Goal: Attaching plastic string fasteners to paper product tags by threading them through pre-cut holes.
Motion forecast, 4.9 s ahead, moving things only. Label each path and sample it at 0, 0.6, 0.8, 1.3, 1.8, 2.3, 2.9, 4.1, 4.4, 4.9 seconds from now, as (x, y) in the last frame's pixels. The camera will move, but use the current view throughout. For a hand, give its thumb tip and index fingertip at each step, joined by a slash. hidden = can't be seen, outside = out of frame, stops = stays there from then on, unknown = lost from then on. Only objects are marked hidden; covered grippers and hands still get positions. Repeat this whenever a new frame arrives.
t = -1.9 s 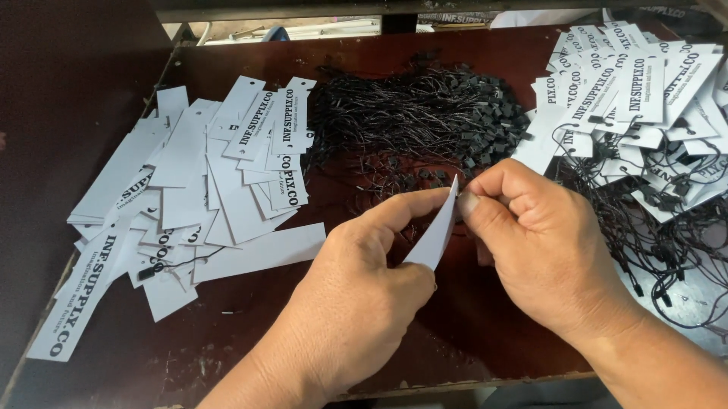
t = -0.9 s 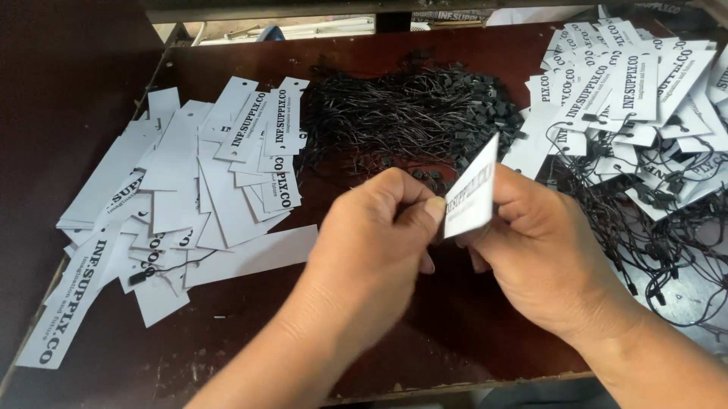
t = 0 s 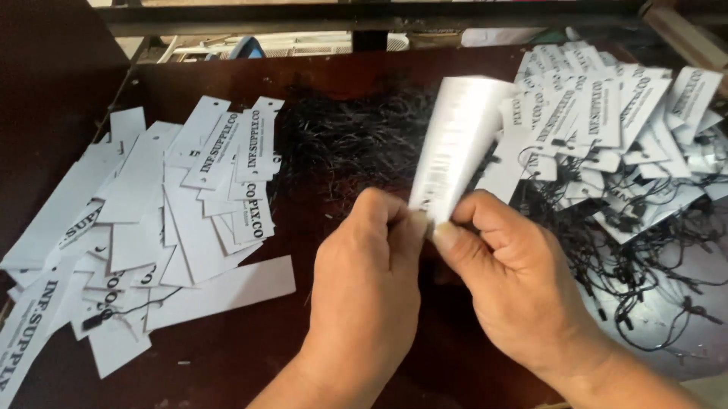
white printed paper tag: (457, 148) (720, 71) (720, 98) (677, 106) (649, 127) stops
black string fastener: (431, 231) (629, 162) (656, 172) (654, 161) (643, 170) stops
black string fastener: hidden hidden hidden hidden hidden hidden (410, 231) (492, 229) (476, 227) (448, 223)
left hand: (413, 219)/(405, 239) (410, 228)/(400, 246) (439, 248)/(421, 264) (445, 258)/(426, 278) (369, 214)/(369, 235) (329, 220)/(334, 211) (339, 224)/(349, 226) (394, 238)/(390, 246) (389, 240)/(392, 243) (385, 241)/(392, 245)
right hand: (439, 232)/(435, 248) (667, 143)/(657, 145) (694, 158)/(680, 171) (696, 149)/(683, 159) (512, 191)/(498, 179) (419, 234)/(406, 205) (424, 240)/(423, 234) (514, 195)/(503, 185) (446, 240)/(442, 206) (474, 211)/(467, 223)

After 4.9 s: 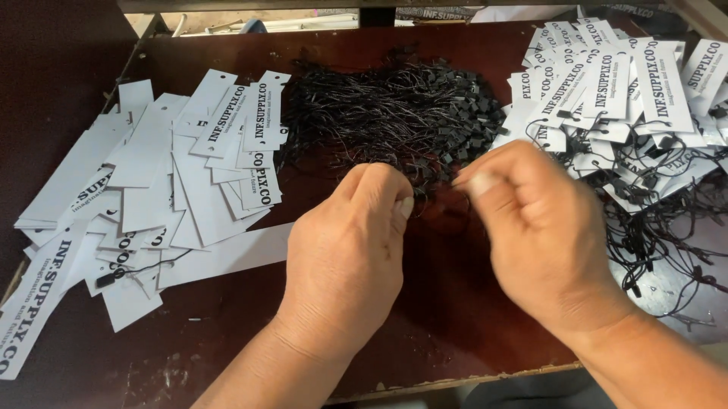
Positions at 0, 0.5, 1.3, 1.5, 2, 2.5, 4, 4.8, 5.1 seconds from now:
white printed paper tag: (143, 145) (143, 145) (143, 145) (143, 145) (143, 145) hidden (346, 235) (422, 236) (423, 238)
black string fastener: (455, 187) (510, 184) (399, 201) (423, 212) (424, 212) (440, 252) (437, 204) (440, 199) (441, 194)
left hand: (392, 204)/(398, 207) (383, 191)/(386, 197) (421, 207)/(403, 202) (417, 212)/(408, 214) (420, 214)/(406, 211) (184, 129)/(134, 117) (328, 233)/(358, 191) (413, 244)/(443, 201) (425, 234)/(451, 207)
right hand: (481, 174)/(474, 187) (541, 153)/(526, 158) (414, 242)/(415, 205) (416, 228)/(433, 232) (415, 233)/(429, 237) (435, 204)/(439, 225) (446, 197)/(444, 203) (452, 203)/(451, 216) (450, 201)/(452, 217)

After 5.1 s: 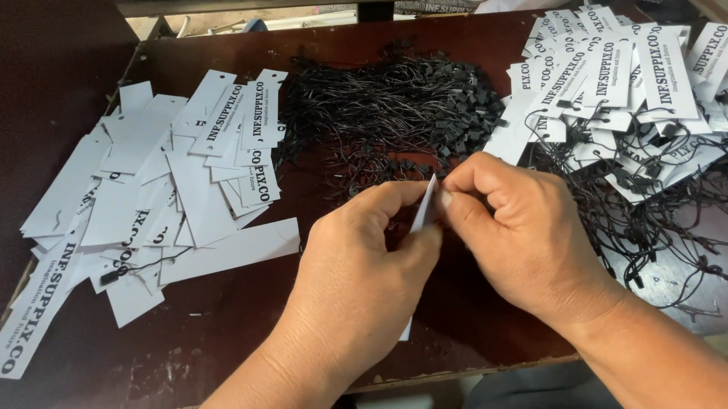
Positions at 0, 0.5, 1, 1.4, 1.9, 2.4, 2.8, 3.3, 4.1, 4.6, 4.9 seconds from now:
white printed paper tag: (419, 233) (478, 274) (490, 223) (558, 149) (631, 88) (678, 54) (677, 46) (667, 72) (661, 68) stops
black string fastener: (439, 189) (438, 186) (410, 210) (459, 190) (528, 135) (577, 130) (657, 117) (666, 111) stops
left hand: (421, 229)/(448, 202) (426, 196)/(418, 206) (393, 172)/(398, 197) (329, 153)/(331, 164) (358, 199)/(358, 223) (394, 235)/(397, 240) (392, 236)/(398, 251) (396, 237)/(399, 251) (326, 197)/(328, 204) (351, 207)/(354, 213) (386, 214)/(361, 232)
right hand: (448, 196)/(450, 212) (447, 204)/(441, 218) (408, 241)/(410, 210) (493, 160)/(469, 170) (542, 112)/(557, 127) (592, 121)/(630, 112) (697, 76)/(718, 57) (677, 90)/(707, 59) (411, 209)/(402, 187) (429, 198)/(422, 174) (436, 192)/(427, 177)

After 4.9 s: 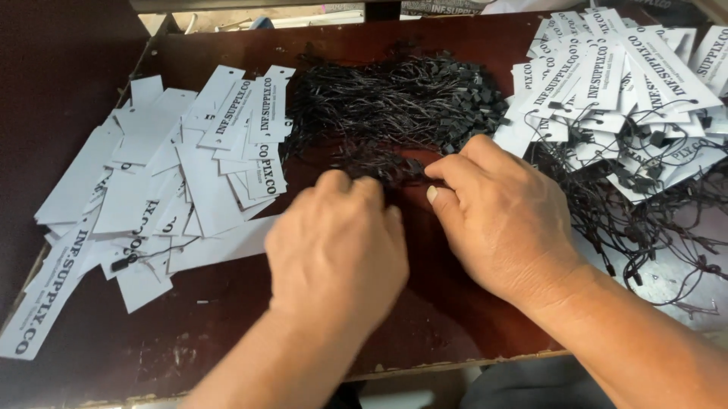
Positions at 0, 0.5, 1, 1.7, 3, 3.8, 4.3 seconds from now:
left hand: (392, 208)/(367, 226) (388, 211)/(373, 224) (378, 202)/(371, 216) (378, 197)/(375, 212) (383, 204)/(380, 209) (384, 203)/(382, 207) (416, 191)/(413, 173)
right hand: (441, 188)/(432, 173) (447, 184)/(441, 178) (450, 177)/(455, 180) (444, 189)/(450, 197) (454, 173)/(445, 176) (448, 178)/(467, 185) (451, 174)/(455, 177)

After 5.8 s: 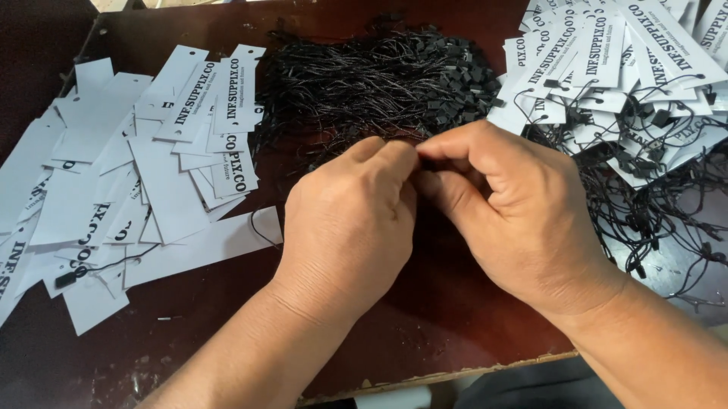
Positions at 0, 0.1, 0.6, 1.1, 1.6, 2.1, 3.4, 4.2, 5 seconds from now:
black string fastener: (419, 162) (425, 160) (540, 101) (625, 123) (521, 160) (569, 144) (390, 198) (401, 195) (393, 230)
left hand: (398, 180)/(392, 194) (405, 180)/(400, 172) (404, 152)/(400, 164) (342, 130)/(351, 152) (459, 200)/(469, 211) (320, 189)/(338, 196) (388, 196)/(375, 191) (389, 189)/(373, 191) (193, 97)/(139, 99)
right hand: (422, 173)/(424, 159) (433, 161)/(436, 165) (593, 85)/(595, 93) (644, 119)/(649, 123) (540, 143)/(546, 127) (592, 128)/(596, 124) (396, 198)/(388, 192) (402, 216)/(392, 213) (407, 191)/(411, 209)

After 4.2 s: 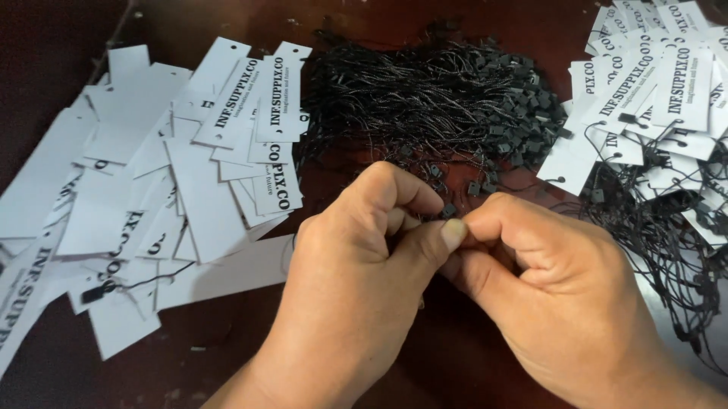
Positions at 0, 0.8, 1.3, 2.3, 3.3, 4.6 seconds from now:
white printed paper tag: (231, 102) (231, 102) (239, 99) (271, 137) (482, 247) (475, 331)
black string fastener: (461, 236) (451, 276) (452, 278) (451, 277) (485, 216) (469, 214)
left hand: (449, 230)/(433, 231) (234, 102)/(174, 98) (229, 125)/(164, 129) (199, 164)/(239, 119) (439, 174)/(439, 152) (461, 224)/(478, 238)
right hand: (457, 257)/(447, 255) (471, 236)/(473, 256) (471, 231)/(474, 256) (473, 228)/(474, 248) (493, 203)/(494, 231) (469, 223)/(467, 231)

